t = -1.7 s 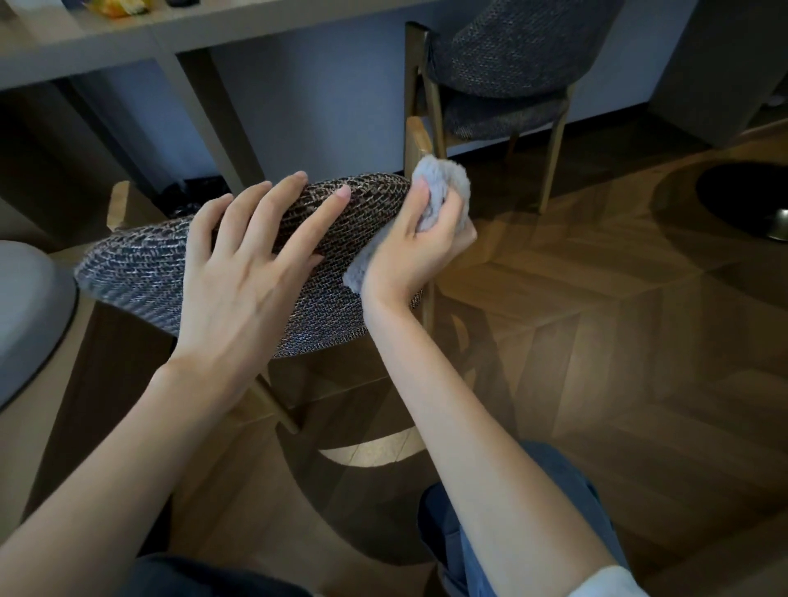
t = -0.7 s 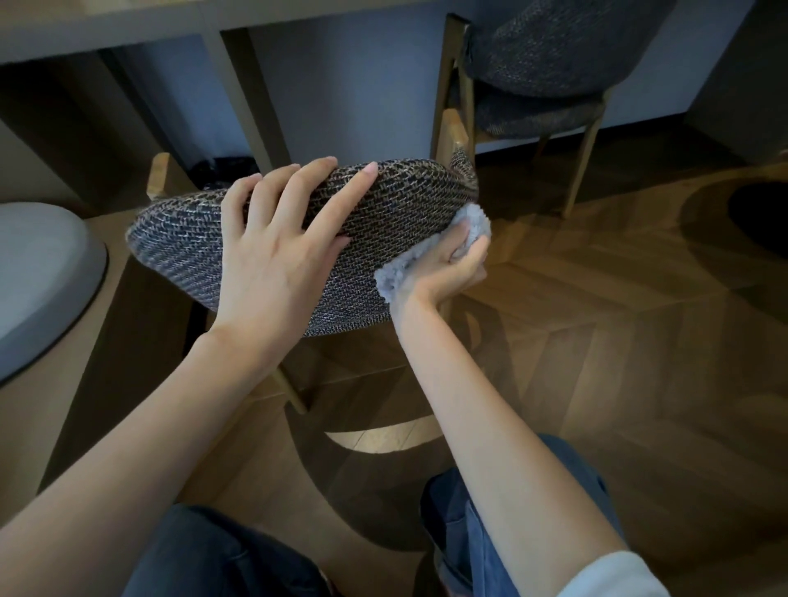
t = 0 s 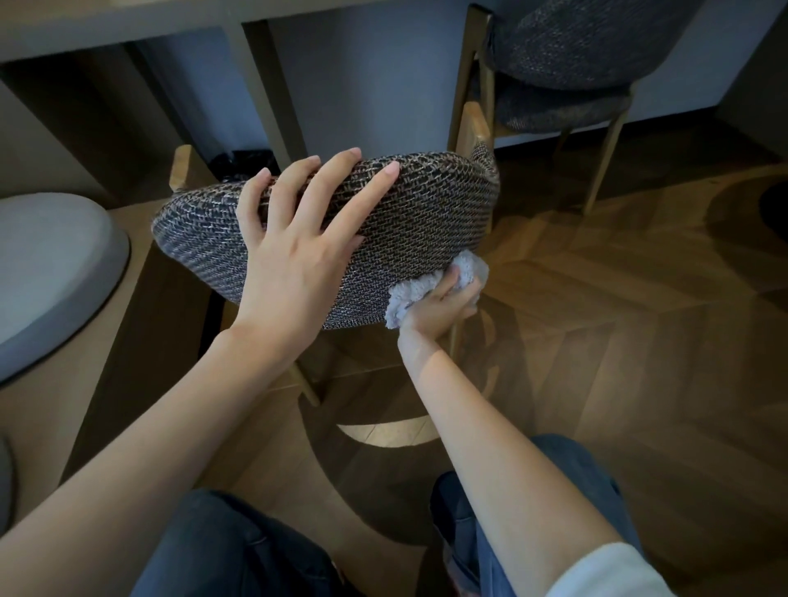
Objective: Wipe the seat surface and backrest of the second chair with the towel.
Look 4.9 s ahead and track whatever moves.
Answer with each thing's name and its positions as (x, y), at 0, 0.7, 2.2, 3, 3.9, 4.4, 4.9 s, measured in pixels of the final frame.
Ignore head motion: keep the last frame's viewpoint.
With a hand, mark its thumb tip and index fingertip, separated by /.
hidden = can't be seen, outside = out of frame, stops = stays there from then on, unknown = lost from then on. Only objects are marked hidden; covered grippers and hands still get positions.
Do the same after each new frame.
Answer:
light grey fluffy towel: (433, 286) (417, 257) (389, 290) (421, 283) (351, 214) (394, 319) (413, 233)
left hand: (341, 220)/(372, 159) (302, 224)/(313, 160) (283, 306)/(279, 252) (405, 308)/(388, 279) (321, 256)/(307, 236) (364, 334)/(362, 311) (374, 253)/(362, 232)
right hand: (451, 267)/(456, 265) (414, 246)/(439, 233) (404, 281)/(375, 244) (433, 296)/(436, 276) (378, 234)/(381, 201) (404, 325)/(409, 314) (431, 247)/(437, 212)

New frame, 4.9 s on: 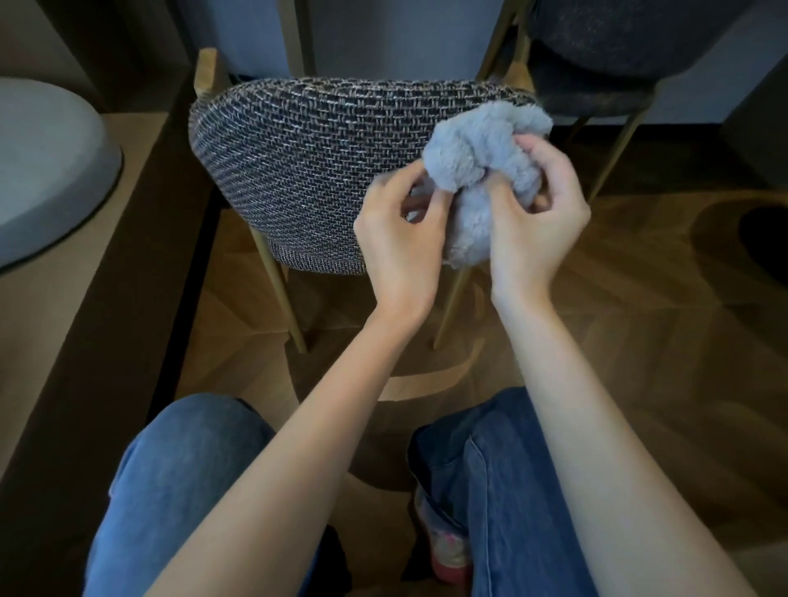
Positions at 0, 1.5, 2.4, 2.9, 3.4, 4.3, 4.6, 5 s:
light grey fluffy towel: (480, 170) (385, 282) (351, 233) (340, 245) (278, 125) (335, 261) (296, 260) (289, 181)
left hand: (436, 184)/(426, 161) (367, 276)/(358, 274) (313, 221)/(307, 203) (307, 224)/(301, 220) (288, 151)/(201, 105) (346, 266)/(276, 247) (301, 262)/(231, 232) (318, 162)/(232, 116)
right hand: (494, 188)/(512, 150) (392, 283)/(394, 267) (373, 236)/(370, 214) (363, 249)/(359, 227) (321, 143)/(312, 95) (393, 119)/(364, 74) stops

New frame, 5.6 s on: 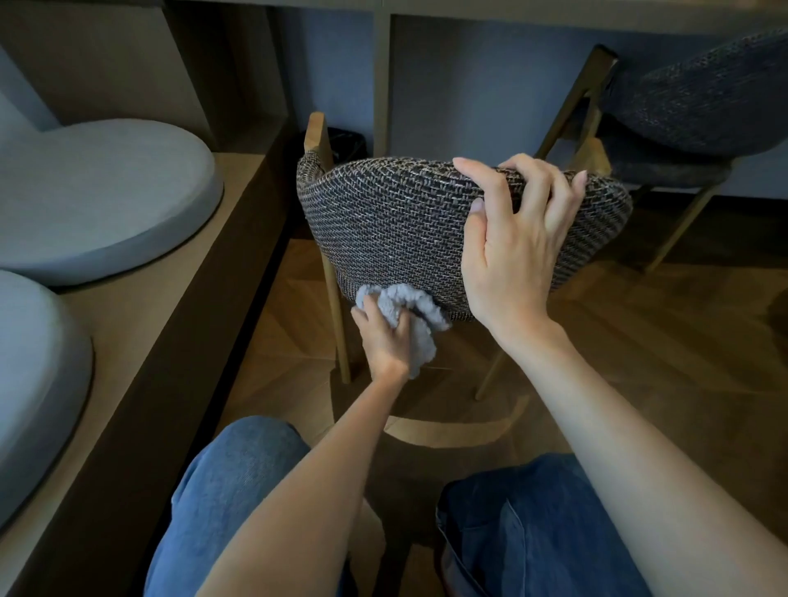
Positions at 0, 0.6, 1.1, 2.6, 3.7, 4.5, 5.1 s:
light grey fluffy towel: (406, 318) (385, 215) (387, 312) (329, 226) (305, 209) (316, 240) (333, 280)
left hand: (402, 308)/(380, 296) (411, 207)/(372, 182) (388, 298)/(361, 289) (335, 220)/(322, 206) (305, 188)/(269, 174) (292, 209)/(279, 196) (313, 244)/(313, 237)
right hand: (491, 203)/(471, 159) (491, 201)/(471, 158) (490, 201)/(469, 160) (415, 150)/(404, 154) stops

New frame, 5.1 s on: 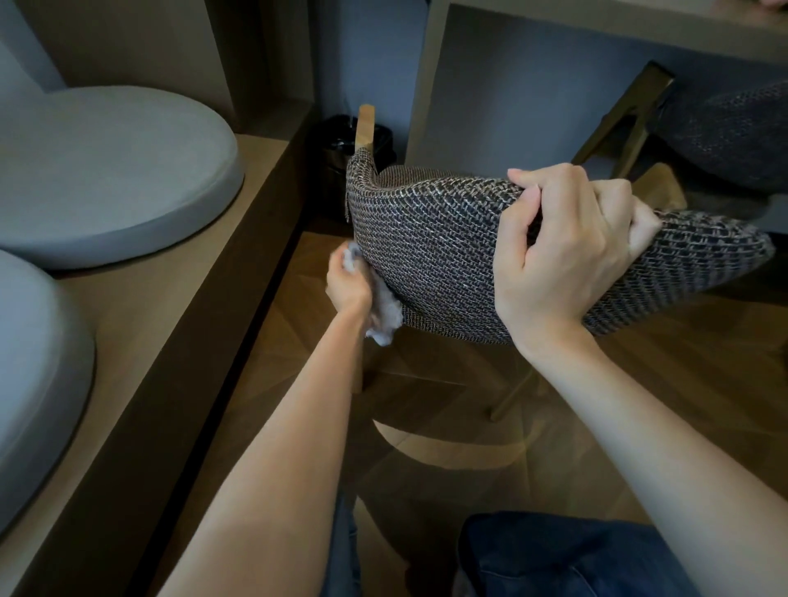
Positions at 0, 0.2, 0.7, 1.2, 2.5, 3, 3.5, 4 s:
light grey fluffy towel: (376, 295) (394, 298) (414, 246) (448, 274) outside (609, 334) (580, 282) (573, 243)
woven fabric chair with wooden legs: (523, 261) (523, 261) (523, 261) (523, 261) (523, 261) (523, 261) (521, 246) (521, 216)
left hand: (359, 254)/(357, 245) (365, 260)/(357, 248) (454, 225)/(437, 201) (464, 234)/(440, 213) (443, 543)/(423, 417) (562, 230)/(465, 149) (543, 184)/(495, 145) (508, 153)/(469, 106)
right hand: (550, 181)/(525, 177) (549, 177)/(526, 175) (556, 176)/(529, 170) (572, 196)/(544, 169) outside/(777, 541) (668, 311)/(740, 188) (648, 261)/(646, 170) (630, 222)/(653, 122)

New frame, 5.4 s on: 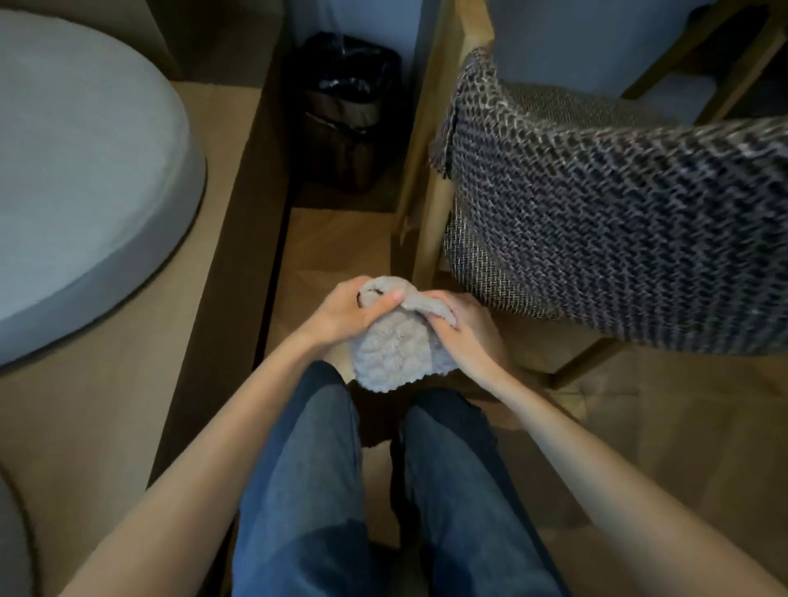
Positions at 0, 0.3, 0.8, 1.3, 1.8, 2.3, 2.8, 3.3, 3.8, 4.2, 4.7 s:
light grey fluffy towel: (400, 335) (404, 341) (435, 335) (452, 326) (460, 270) (554, 317) (676, 334) (656, 341) (532, 319) (459, 290) (395, 296)
left hand: (403, 292)/(398, 297) (405, 298)/(409, 295) (426, 294)/(434, 295) (416, 286)/(436, 290) (421, 280)/(432, 250) (504, 332)/(531, 296) (561, 341)/(599, 308) (556, 342)/(603, 314) (457, 323)/(488, 302) (401, 303)/(418, 278) (352, 281)/(366, 252)
right hand: (427, 308)/(419, 297) (444, 314)/(448, 305) (466, 324)/(455, 305) (449, 348)/(464, 321) (458, 301)/(463, 264) (535, 331)/(562, 309) (671, 334)/(700, 317) (652, 348)/(675, 338) (498, 337)/(528, 313) (440, 327)/(453, 286) (437, 297)/(439, 287)

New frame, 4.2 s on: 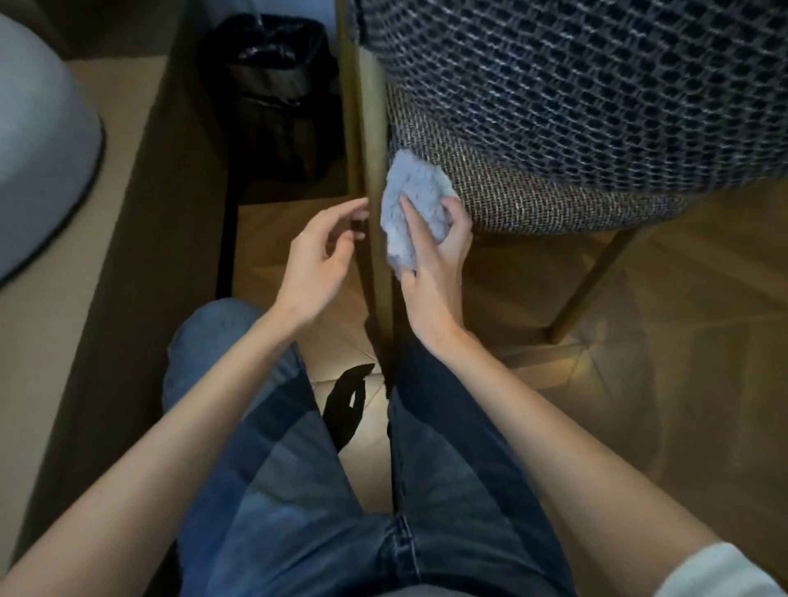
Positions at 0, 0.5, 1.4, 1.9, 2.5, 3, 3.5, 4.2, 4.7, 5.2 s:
light grey fluffy towel: (415, 207) (341, 227) (367, 121) (368, 126) (388, 222) (392, 226) (393, 288) (384, 289) (384, 257) (388, 322)
left hand: (349, 233)/(363, 199) (286, 221)/(296, 182) (376, 95)/(365, 99) (383, 99)/(366, 82) (388, 216)/(374, 198) (398, 211)/(378, 190) (391, 278)/(389, 265) (381, 274)/(386, 273) (367, 247)/(368, 235) (376, 312)/(383, 312)
right hand: (403, 260)/(407, 200) (390, 214)/(392, 208) (391, 119)/(389, 133) (396, 152)/(383, 163) (399, 243)/(397, 229) (410, 240)/(408, 236) (401, 284)/(397, 284) (391, 278)/(390, 262) (395, 246)/(393, 233) (382, 312)/(392, 311)

